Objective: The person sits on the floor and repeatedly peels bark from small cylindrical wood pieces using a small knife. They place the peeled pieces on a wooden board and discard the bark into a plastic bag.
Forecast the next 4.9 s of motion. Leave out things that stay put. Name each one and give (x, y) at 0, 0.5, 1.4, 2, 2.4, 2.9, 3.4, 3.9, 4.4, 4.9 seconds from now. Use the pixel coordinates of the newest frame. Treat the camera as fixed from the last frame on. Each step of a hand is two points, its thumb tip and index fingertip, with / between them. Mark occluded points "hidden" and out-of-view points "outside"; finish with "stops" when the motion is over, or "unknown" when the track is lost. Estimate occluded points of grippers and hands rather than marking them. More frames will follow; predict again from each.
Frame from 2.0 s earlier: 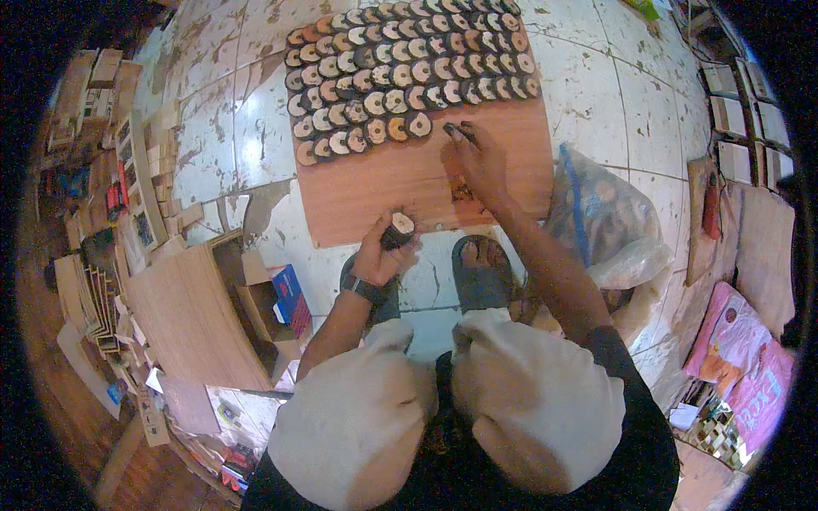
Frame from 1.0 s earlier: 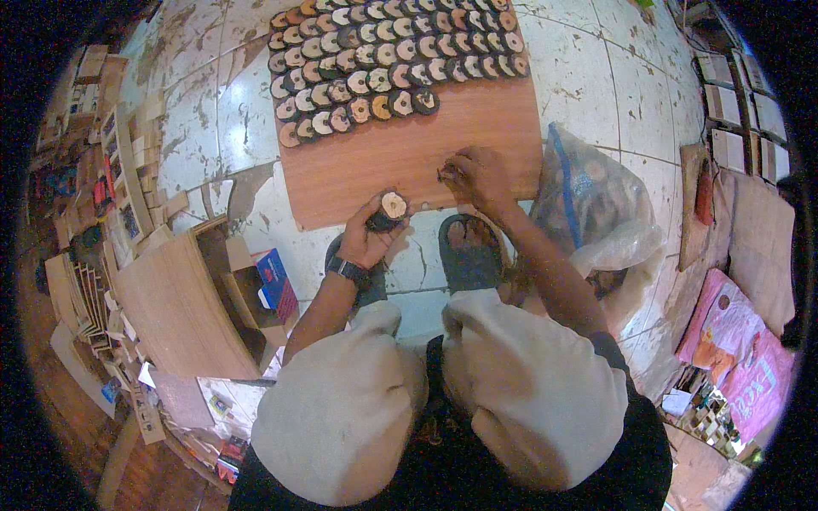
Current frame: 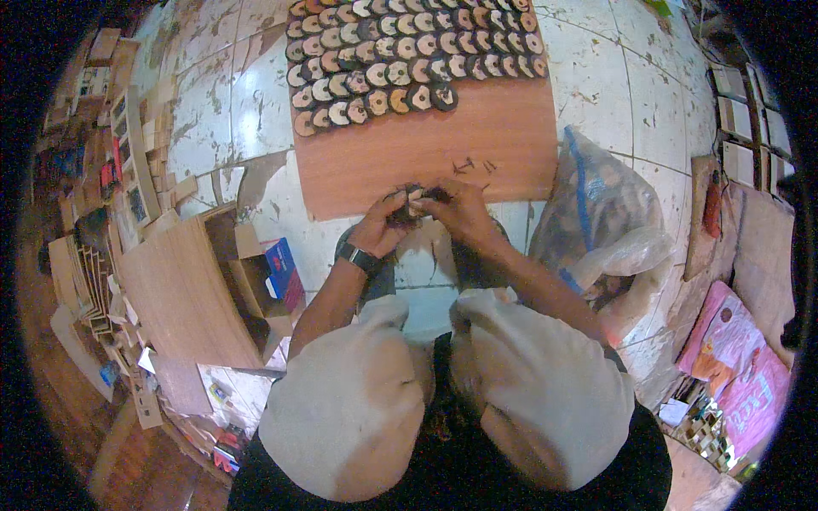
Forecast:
pale wood slice: (417, 201) (474, 104) (459, 94) stops
dark-rimmed tan wood slice: hidden (401, 211) (395, 206) (406, 195) (438, 191) (485, 93) (477, 93) stops
pinkish wood slice: hidden hidden hidden (394, 213) (415, 206) (398, 218) (397, 215) (406, 202) (410, 197) (506, 104)
left hand: (397, 193)/(414, 187) (388, 191)/(406, 191) (380, 192)/(405, 186) (383, 183)/(411, 181) (400, 195)/(420, 198) (392, 189)/(419, 197) (382, 189)/(414, 189) (384, 182)/(417, 186) stops
right hand: (418, 201)/(421, 192) (476, 109)/(473, 110) (478, 181)/(476, 166) (450, 194)/(447, 185) (421, 205)/(424, 188) (489, 98)/(482, 99) (474, 165)/(478, 154) (481, 166)/(483, 160) (424, 214)/(417, 197) (491, 115)/(503, 102)

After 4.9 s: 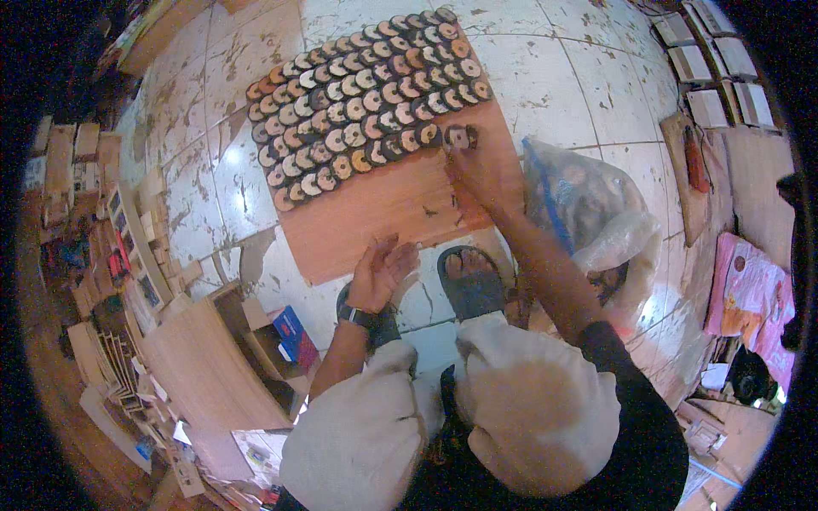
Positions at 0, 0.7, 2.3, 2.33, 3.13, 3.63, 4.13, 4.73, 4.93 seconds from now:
stack of bark-edged wood slices: hidden hidden hidden hidden (586, 297) (477, 271) (459, 267) (435, 265) (420, 265)
left hand: (372, 239)/(399, 238) (372, 248)/(392, 244) (360, 248)/(377, 242) (360, 247)/(377, 242) (363, 249)/(378, 242) (463, 230)/(486, 243) (443, 231)/(478, 250) (427, 235)/(455, 246) (414, 240)/(435, 247)
right hand: (447, 152)/(456, 135) (526, 244)/(534, 230) (579, 309)/(585, 298) (579, 308)/(584, 299) (576, 302)/(584, 292) (499, 275)/(505, 245) (484, 255)/(477, 243) (520, 269)/(526, 251) (576, 298)/(582, 287)

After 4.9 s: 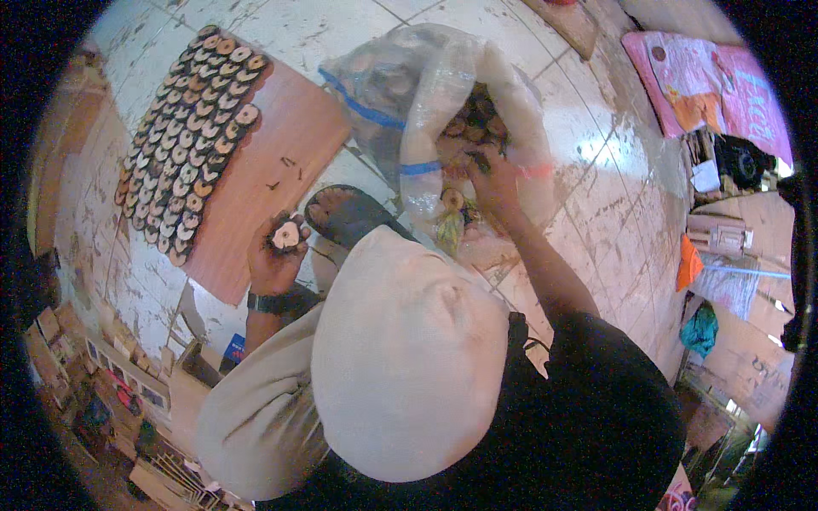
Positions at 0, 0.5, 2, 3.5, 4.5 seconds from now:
stack of bark-edged wood slices: (285, 235) (276, 243) (272, 246) stops
left hand: (266, 219)/(288, 212) (256, 228)/(278, 220) (254, 232)/(275, 226) stops
right hand: (462, 168)/(464, 154) (467, 183)/(482, 164) (451, 211)/(461, 199) (455, 164)/(487, 144) (461, 198)/(462, 177)

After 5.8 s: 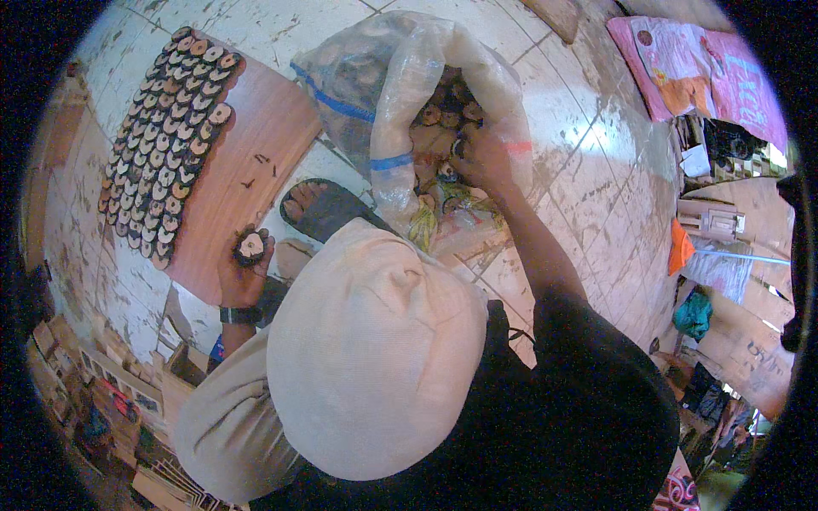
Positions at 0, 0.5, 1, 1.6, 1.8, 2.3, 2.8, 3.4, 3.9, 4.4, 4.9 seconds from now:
stack of bark-edged wood slices: (251, 245) (255, 243) (246, 243) (232, 257) (234, 254) (236, 248) (239, 244) (246, 242) stops
orange wood slice: hidden hidden (241, 237) (226, 253) (228, 248) (230, 240) (232, 235) (227, 238) (237, 90) (222, 102) (222, 102)
left hand: (233, 234)/(251, 229) (233, 234)/(251, 223) (228, 236)/(243, 213) (211, 269)/(227, 218) (214, 266)/(230, 219) (217, 259)/(229, 217) (222, 250)/(231, 215) (228, 242)/(239, 218) (228, 254)/(243, 214) (230, 259)/(245, 220) (231, 252)/(240, 218)
right hand: (455, 160)/(465, 135) (446, 161)/(462, 132) (257, 258)/(218, 225) (287, 154)/(292, 142) (284, 158)/(290, 146) (282, 149)/(281, 142) (236, 236)/(222, 233) (246, 246)/(209, 232) (243, 97)/(251, 75) (257, 107)/(264, 87) (257, 157)/(258, 155)

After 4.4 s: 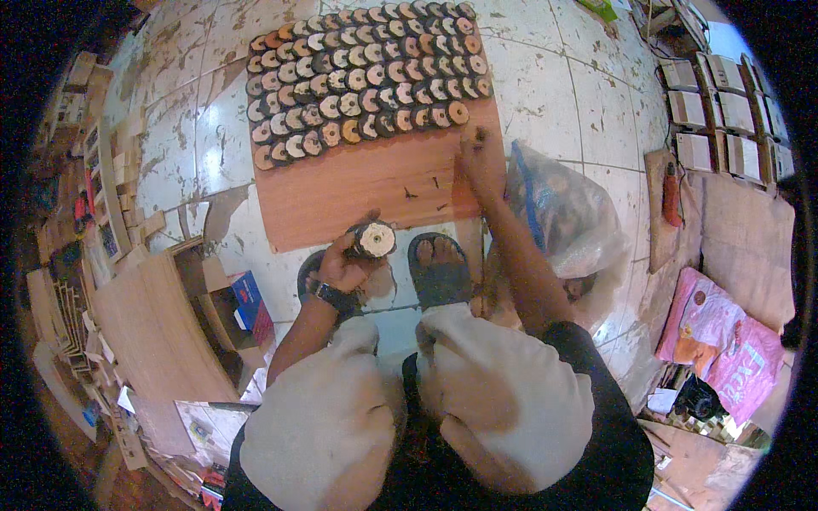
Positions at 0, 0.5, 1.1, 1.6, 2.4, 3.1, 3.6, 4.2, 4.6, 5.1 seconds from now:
cream wood slice: (377, 239) (377, 230) (370, 230) (381, 237) (371, 224) (369, 222) (490, 120) (473, 114) stops
beige wood slice with dark bark: hidden hidden hidden hidden hidden hidden (376, 235) (367, 229) (361, 227) (360, 226)
left hand: (346, 236)/(376, 213) (347, 228)/(371, 206) (355, 224)/(370, 205) (352, 234)/(372, 210) (343, 225)/(363, 205) (347, 224)/(363, 210) (352, 233)/(369, 216) (343, 227)/(361, 209) stops
right hand: (463, 141)/(477, 131) (433, 180)/(431, 177) (380, 233)/(374, 218) (390, 179)/(396, 166) (387, 204)/(381, 192) (376, 243)/(372, 219) (477, 122)/(499, 112) (424, 186)/(431, 175) (417, 201)/(417, 189) (375, 240)/(366, 218)

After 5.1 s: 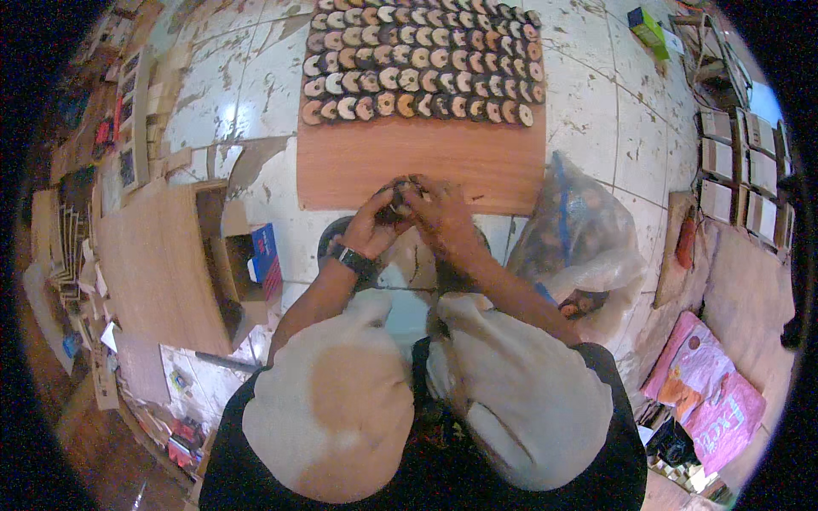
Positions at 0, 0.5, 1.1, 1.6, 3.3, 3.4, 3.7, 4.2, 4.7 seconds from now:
stack of bark-edged wood slices: (389, 207) (388, 207) (385, 219) (383, 215) (325, 222) (325, 222) (336, 217) (373, 205) (375, 207)
beige wood slice with dark bark: (401, 197) (402, 193) (533, 116) stops
round light wood slice: hidden hidden (401, 208) (397, 203) (313, 140) stops
left hand: (387, 196)/(399, 181) (384, 191)/(400, 180) (382, 201)/(395, 193) (373, 196)/(391, 189) (311, 211)/(321, 203) (312, 211)/(322, 203) (320, 204)/(337, 196) (354, 191)/(378, 190) (358, 192)/(382, 195)
right hand: (410, 215)/(406, 191) (409, 215)/(410, 184) (526, 118)/(539, 119) (508, 154)/(515, 148) (324, 137)/(328, 139) (326, 137)/(330, 139) (415, 170)/(416, 163) (449, 191)/(449, 186) (448, 186)/(444, 178)

